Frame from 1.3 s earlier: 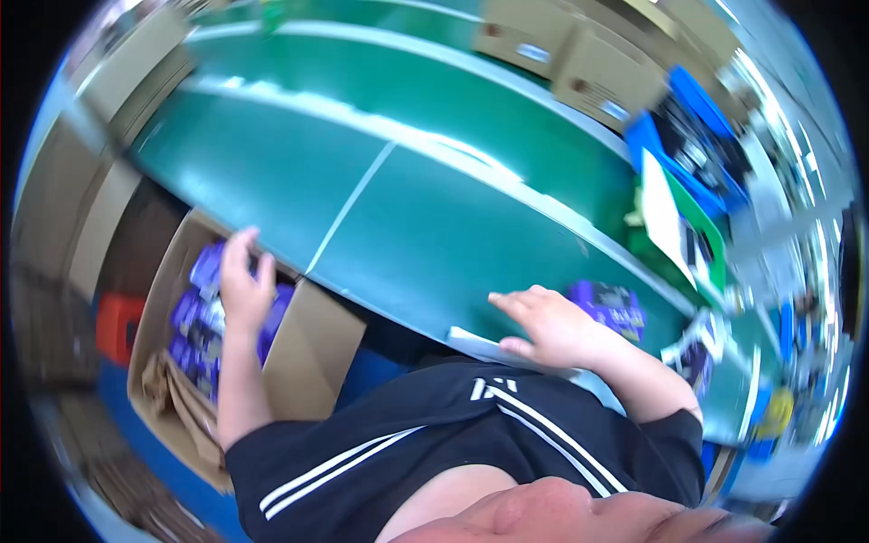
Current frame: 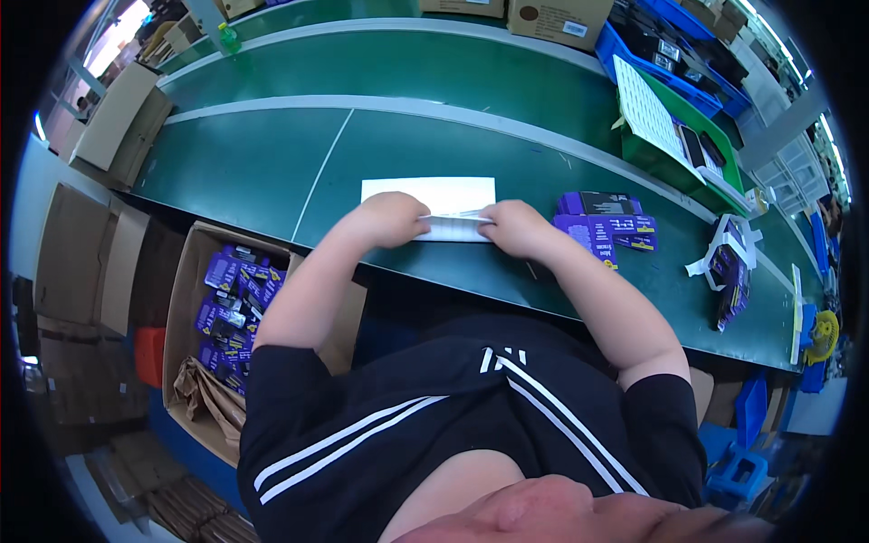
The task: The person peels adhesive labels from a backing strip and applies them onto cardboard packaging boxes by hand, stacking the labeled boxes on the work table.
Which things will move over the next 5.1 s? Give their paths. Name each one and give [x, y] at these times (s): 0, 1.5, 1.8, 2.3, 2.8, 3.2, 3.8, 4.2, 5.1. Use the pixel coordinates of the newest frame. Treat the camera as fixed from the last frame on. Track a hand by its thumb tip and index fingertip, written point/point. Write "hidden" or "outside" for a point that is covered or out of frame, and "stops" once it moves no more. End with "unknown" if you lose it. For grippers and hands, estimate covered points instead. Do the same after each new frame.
white label backing sheet: [429, 208] [431, 211] [431, 212] [444, 214] [442, 214] [439, 208] [435, 209] [430, 210] [355, 239]
left hand: [424, 230]/[411, 224] [457, 238]/[451, 225] unknown
right hand: [486, 228]/[487, 230] [485, 239]/[486, 233] [486, 234]/[487, 226] [504, 233]/[505, 225] [459, 234]/[467, 229] [444, 236]/[452, 228] unknown

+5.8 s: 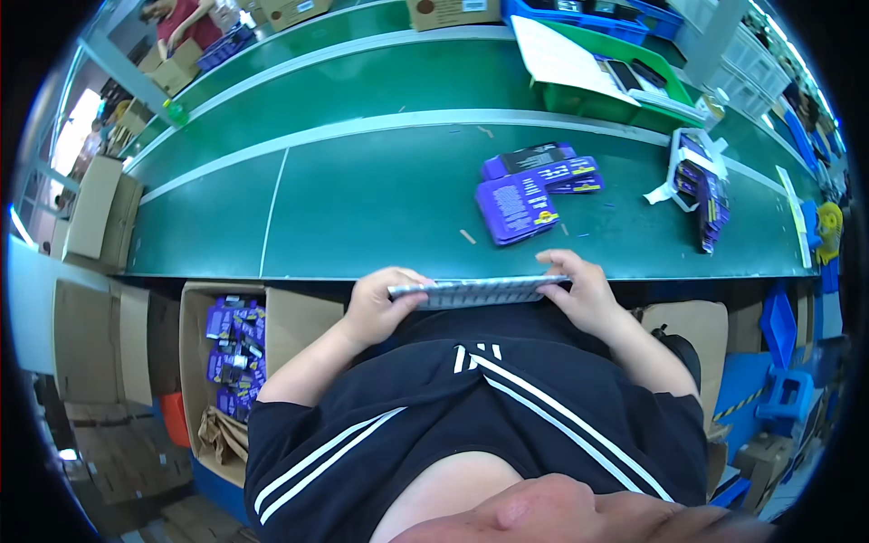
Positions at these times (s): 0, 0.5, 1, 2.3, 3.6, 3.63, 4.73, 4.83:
white label backing sheet: [479, 291] [495, 276] [464, 271] [499, 272] stops
flat purple packaging box: [530, 185] [530, 185] [530, 185] [530, 185] [503, 172] [489, 176] [427, 171] [427, 171]
small white adhesive label: hidden hidden hidden [517, 162] [491, 142] [490, 141] [415, 148] [415, 148]
small white adhesive label: hidden hidden hidden [524, 116] [525, 83] [534, 83] [522, 179] [523, 179]
left hand: [418, 289]/[417, 285] [456, 273]/[460, 277] [453, 260]/[455, 278] [509, 194]/[506, 185] [502, 161]/[499, 124] [484, 157]/[478, 124] [512, 207]/[508, 176] [511, 207]/[507, 177]
right hand: [542, 294]/[538, 261] [532, 266]/[521, 241] [474, 260]/[471, 254] [531, 163]/[536, 126] [550, 154]/[540, 102] [550, 150]/[545, 102] [533, 169]/[541, 155] [533, 169]/[541, 155]

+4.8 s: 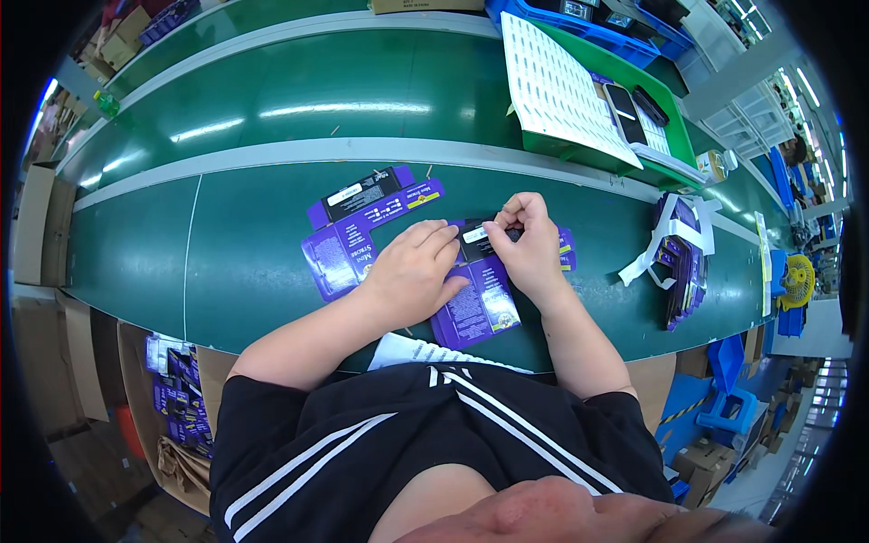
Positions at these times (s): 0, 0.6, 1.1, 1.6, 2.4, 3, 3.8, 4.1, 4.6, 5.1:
white label backing sheet: [437, 354] [437, 354] [437, 354] [437, 354] [414, 352] [409, 356] [427, 356] stops
flat purple packaging box: [485, 271] [485, 271] [485, 265] [485, 265] [350, 224] stops
small white adhesive label: [477, 235] [479, 231] [482, 228] [485, 226] [340, 193] stops
small white adhesive label: hidden hidden hidden hidden hidden [443, 380] [476, 234] [475, 235] [476, 236] [489, 226]
left hand: [458, 277]/[457, 239] [465, 272]/[473, 236] [480, 259]/[478, 209] [467, 267]/[465, 215] [398, 353]/[398, 341] [399, 329]/[398, 330] [458, 273]/[462, 255] [458, 274]/[462, 256] [462, 268]/[472, 250] [470, 267]/[477, 248]
right hand: [491, 228]/[504, 212] [501, 224]/[512, 209] [531, 265]/[512, 208] [540, 264]/[511, 201] [444, 357]/[431, 334] [468, 362]/[464, 359] [490, 223]/[506, 181] [487, 224]/[504, 184] [497, 221]/[505, 185] [531, 261]/[518, 192]

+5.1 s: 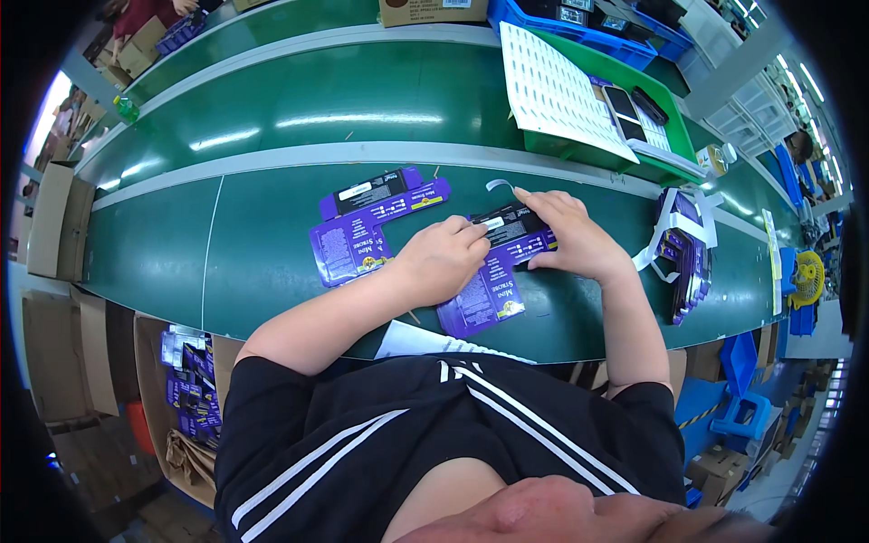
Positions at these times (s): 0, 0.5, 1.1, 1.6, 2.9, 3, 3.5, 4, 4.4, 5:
flat purple packaging box: [493, 259] [398, 220] [356, 225] [356, 225] [356, 225] [356, 225] hidden hidden hidden hidden
flat purple packaging box: hidden [484, 265] [484, 265] [484, 265] [446, 257] [420, 239] [355, 223] stops
small white adhesive label: [493, 223] [423, 207] [345, 194] [345, 194] [345, 194] [345, 194] hidden hidden hidden hidden
small white adhesive label: [500, 183] [492, 137] [486, 226] [480, 229] hidden hidden hidden [338, 193] stops
left hand: [477, 262]/[482, 244] [422, 229]/[418, 157] [471, 283]/[472, 253] [469, 282]/[465, 256] [481, 244]/[481, 181] [447, 232]/[443, 164] [355, 204]/[392, 154] [351, 212]/[392, 166] [413, 350]/[417, 330] [417, 335]/[415, 334]
right hand: [535, 257]/[520, 190] [495, 229]/[502, 164] [494, 220]/[511, 199] [488, 226]/[502, 205] [508, 244]/[492, 181] [495, 234]/[482, 176] [552, 198]/[557, 182] [548, 196]/[547, 184] [533, 247]/[532, 234] [465, 348]/[462, 337]

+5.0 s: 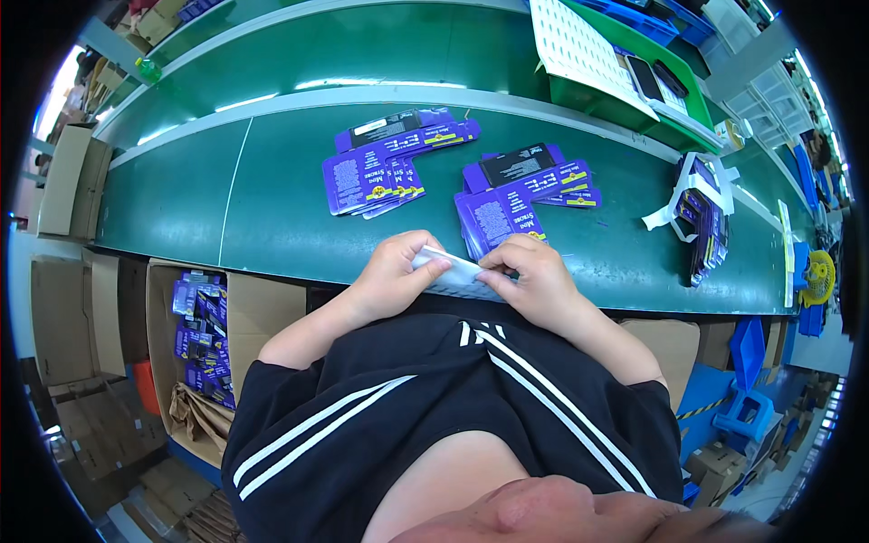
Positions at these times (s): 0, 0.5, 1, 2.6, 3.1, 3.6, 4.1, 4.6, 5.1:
flat purple packaging box: [513, 194] [513, 194] [513, 194] [513, 194] [513, 194] [513, 194] [511, 183] [385, 158] [374, 159]
small white adhesive label: hidden [546, 196] [500, 175] [498, 174] [496, 174] [509, 168] [508, 147] [434, 133] [363, 126]
small white adhesive label: hidden [548, 156] [504, 124] hidden [501, 131] [513, 119] [527, 94] [541, 146] [503, 172]
left hand: [441, 265]/[439, 265] [441, 224]/[445, 227] [481, 211]/[482, 193] [478, 212]/[479, 196] [481, 210]/[482, 191] [498, 202]/[508, 180] [495, 181]/[497, 140] [425, 160]/[424, 103] [487, 208]/[485, 194]
right hand: [489, 282]/[486, 270] [559, 189]/[564, 160] [510, 159]/[521, 128] unknown

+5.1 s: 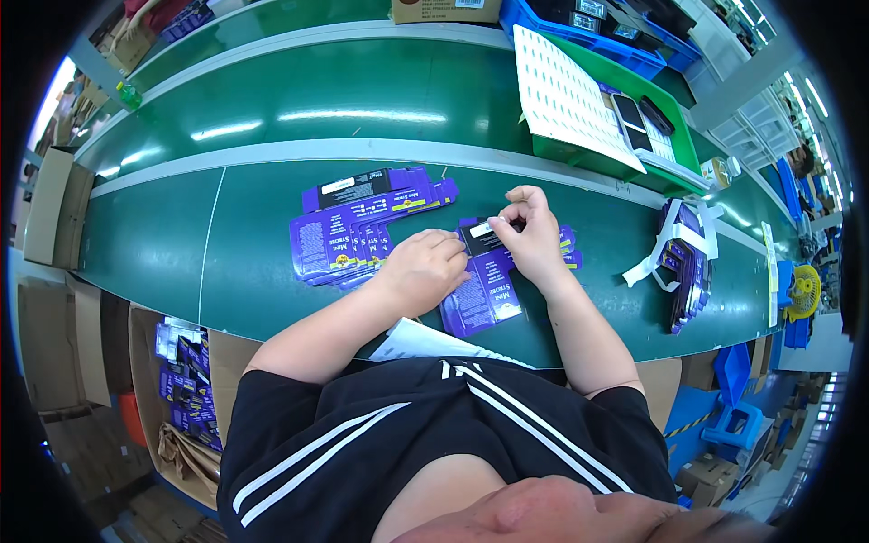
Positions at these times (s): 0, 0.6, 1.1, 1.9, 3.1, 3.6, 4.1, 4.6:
flat purple packaging box: [489, 265] [489, 265] [489, 265] [479, 254] [344, 218] stops
small white adhesive label: [482, 228] [479, 230] [487, 226] [489, 211] [332, 188] stops
small white adhesive label: hidden hidden hidden hidden [506, 344] [487, 226] [481, 230] [491, 227]
left hand: [465, 272]/[463, 257] [464, 272]/[465, 252] [468, 265]/[479, 241] [473, 251]/[481, 202] [415, 322]/[420, 315] [461, 271]/[463, 251] [458, 272]/[463, 252] [468, 263]/[481, 244]
right hand: [497, 222]/[510, 197] [491, 224]/[505, 202] [501, 219]/[511, 198] [532, 252]/[507, 198] [521, 332]/[521, 325] [503, 212]/[515, 185] [498, 218]/[509, 191] [509, 213]/[520, 184]

